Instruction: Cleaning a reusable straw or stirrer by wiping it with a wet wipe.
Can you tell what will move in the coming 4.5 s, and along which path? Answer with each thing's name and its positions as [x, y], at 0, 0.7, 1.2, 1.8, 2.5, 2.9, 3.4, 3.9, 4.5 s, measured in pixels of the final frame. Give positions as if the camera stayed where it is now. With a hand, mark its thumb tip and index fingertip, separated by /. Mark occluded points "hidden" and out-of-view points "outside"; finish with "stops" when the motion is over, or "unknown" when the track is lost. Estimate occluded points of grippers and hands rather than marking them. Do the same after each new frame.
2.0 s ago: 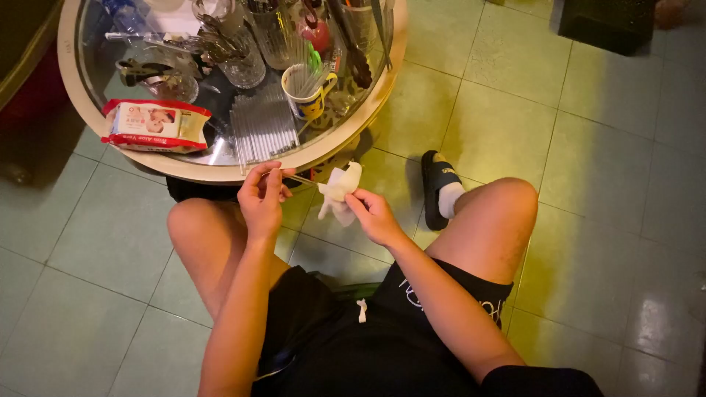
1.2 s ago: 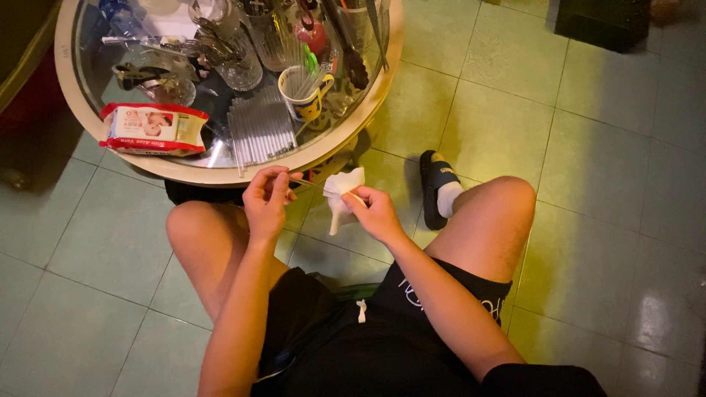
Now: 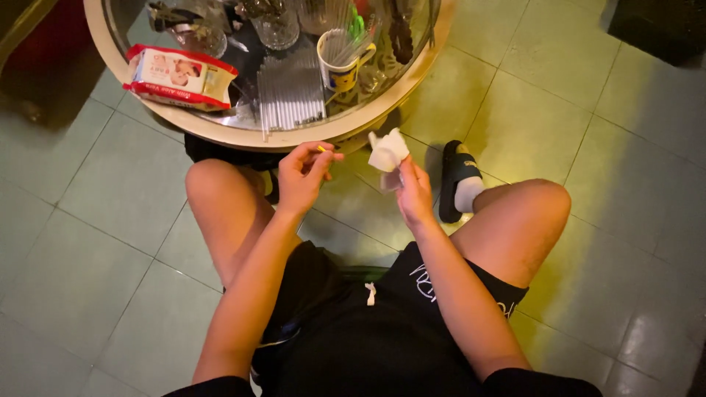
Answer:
white wet wipe: [387, 154] [357, 171] [354, 189] [356, 189] [349, 189] [353, 190] [349, 185] stops
clear straw: [347, 154] [348, 161] [351, 173] [344, 169] [344, 170] [346, 175] [339, 172] [352, 177] [336, 165]
left hand: [327, 154]/[330, 149] [333, 156]/[334, 151] [344, 165]/[347, 157] [320, 149]/[322, 144] [330, 154]/[335, 146] [338, 160]/[337, 158] [325, 152]/[326, 152] [342, 164]/[342, 162] [322, 149]/[322, 148]
right hand: [408, 158]/[391, 153] [375, 174]/[369, 175] [362, 184]/[352, 184] [359, 190]/[356, 180] [354, 194]/[351, 183] [358, 189]/[353, 188] [354, 190]/[356, 182] [358, 188]/[356, 175] [356, 188]/[355, 176]

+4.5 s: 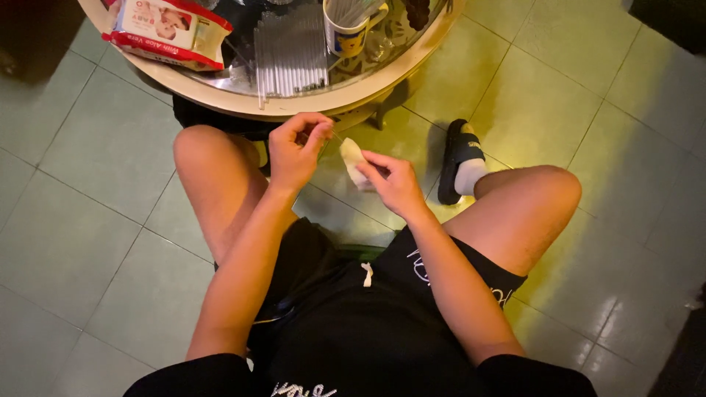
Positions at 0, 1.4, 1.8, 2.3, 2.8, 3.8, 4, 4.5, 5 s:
white wet wipe: [355, 163] [358, 155] [361, 163] [407, 143] [390, 130] [435, 132] [425, 129] [422, 132] [389, 139]
clear straw: [341, 142] [340, 139] [362, 160] [350, 113] [405, 127] [406, 149] [399, 149] [394, 151] [410, 130]
left hand: [326, 124]/[326, 122] [320, 124]/[319, 129] [354, 156]/[351, 154] [297, 113]/[298, 124] [366, 148]/[365, 147] [375, 172]/[381, 162] [374, 170]/[379, 160] [372, 167]/[377, 157] [372, 164]/[377, 159]
right hand: [360, 167]/[359, 155] [368, 164]/[367, 150] [367, 166]/[364, 155] [426, 141]/[417, 152] [403, 141]/[390, 132] [450, 122]/[436, 118] [432, 125]/[424, 119] [428, 129]/[429, 118] [390, 148]/[387, 139]

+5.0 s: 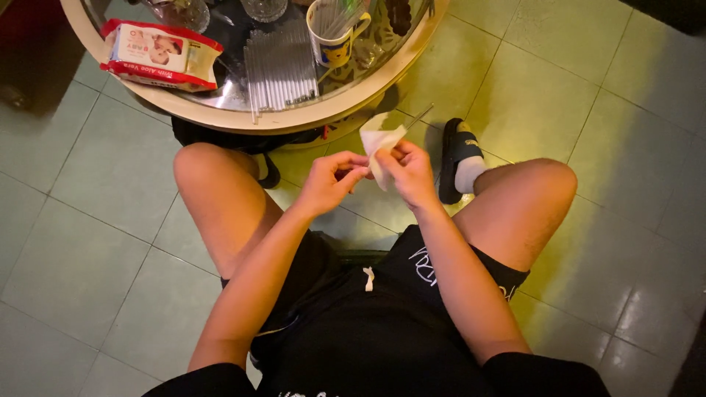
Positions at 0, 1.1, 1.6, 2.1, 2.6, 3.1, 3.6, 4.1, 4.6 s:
white wet wipe: [379, 143] [355, 176] [355, 185] [353, 172] [352, 177] [360, 183] [362, 162] [397, 145] [389, 162]
clear straw: [399, 133] [346, 147] [341, 155] [335, 150] [334, 149] [359, 161] [332, 142] [381, 131] [396, 132]
left hand: [364, 170]/[369, 164] [329, 140]/[334, 119] [324, 138]/[325, 129] [316, 132]/[318, 114] [319, 132]/[312, 127] [353, 161]/[352, 153] [299, 125]/[297, 133] [342, 147]/[336, 148] [367, 164]/[357, 163]
right hand: [381, 152]/[378, 144] [358, 170]/[348, 165] [352, 180]/[347, 176] [359, 172]/[349, 157] [360, 168]/[354, 158] [360, 167]/[354, 157] [380, 152]/[367, 154] [428, 133]/[397, 121] [380, 154]/[379, 135]

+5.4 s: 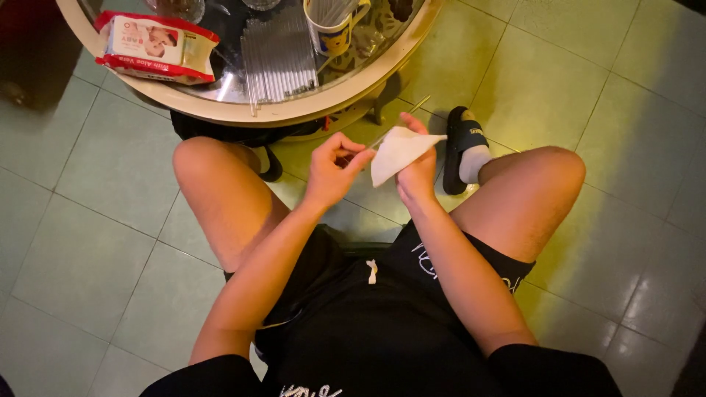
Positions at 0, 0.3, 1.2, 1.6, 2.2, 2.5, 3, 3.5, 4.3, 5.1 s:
white wet wipe: [399, 152] [398, 132] [432, 119] [420, 123] [410, 129] [409, 132] [356, 168] [351, 178] [357, 171] [355, 177]
clear straw: [395, 127] [404, 129] [394, 142] [386, 149] [379, 152] [380, 154] [354, 144] [352, 156] [355, 154] [336, 143]
left hand: [370, 154]/[361, 152] [372, 155]/[365, 153] [372, 157]/[365, 156] [371, 168]/[367, 166] [372, 172]/[356, 163] [375, 171]/[363, 165] [342, 142]/[347, 121] [341, 143]/[344, 133] [345, 146]/[346, 138] [316, 124]/[316, 110]
right hand: [395, 136]/[404, 115] [406, 133]/[415, 113] [429, 124]/[432, 110] [420, 130]/[424, 113] [415, 130]/[418, 116] [405, 137]/[406, 123] [360, 165]/[358, 155] [354, 172]/[353, 161] [360, 166]/[358, 156] [357, 171]/[350, 166]

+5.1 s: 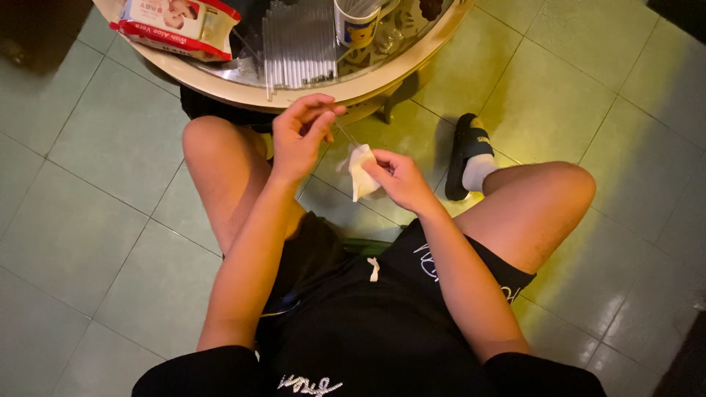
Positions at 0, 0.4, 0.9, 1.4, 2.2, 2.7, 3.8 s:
clear straw: [349, 136] [351, 137] [355, 136] [357, 135] [356, 134] [243, 55] [258, 57]
left hand: [330, 114]/[331, 100] [340, 124]/[327, 120] [342, 119]/[339, 117] [343, 123]/[344, 113] [339, 116]/[338, 111] [235, 77]/[229, 79] [273, 94]/[268, 79]
right hand: [366, 166]/[358, 160] [368, 163]/[363, 158] [372, 157]/[367, 154] [376, 155]/[367, 158] [373, 157]/[364, 154] [374, 152]/[364, 156] [370, 159]/[363, 158]

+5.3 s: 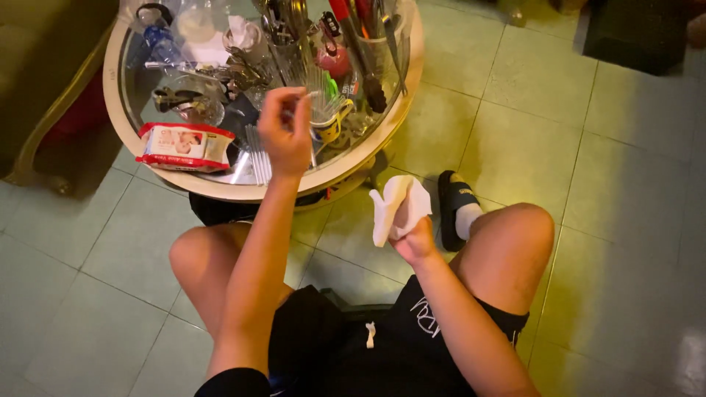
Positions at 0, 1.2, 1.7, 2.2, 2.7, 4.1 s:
white wet wipe: [398, 207] [347, 241] [346, 235] [345, 234] stops
clear straw: [308, 96] [325, 223] [334, 222] [338, 222] [326, 218] [331, 223]
left hand: [308, 99]/[305, 95] [317, 210]/[313, 213] [322, 213]/[319, 223] [330, 216]/[326, 228] [318, 207]/[313, 216] [321, 210]/[316, 218]
right hand: [411, 203]/[395, 184] [342, 235]/[343, 228] [347, 231]/[344, 230] [345, 228]/[342, 229] [340, 230]/[341, 232] [340, 231]/[342, 234]

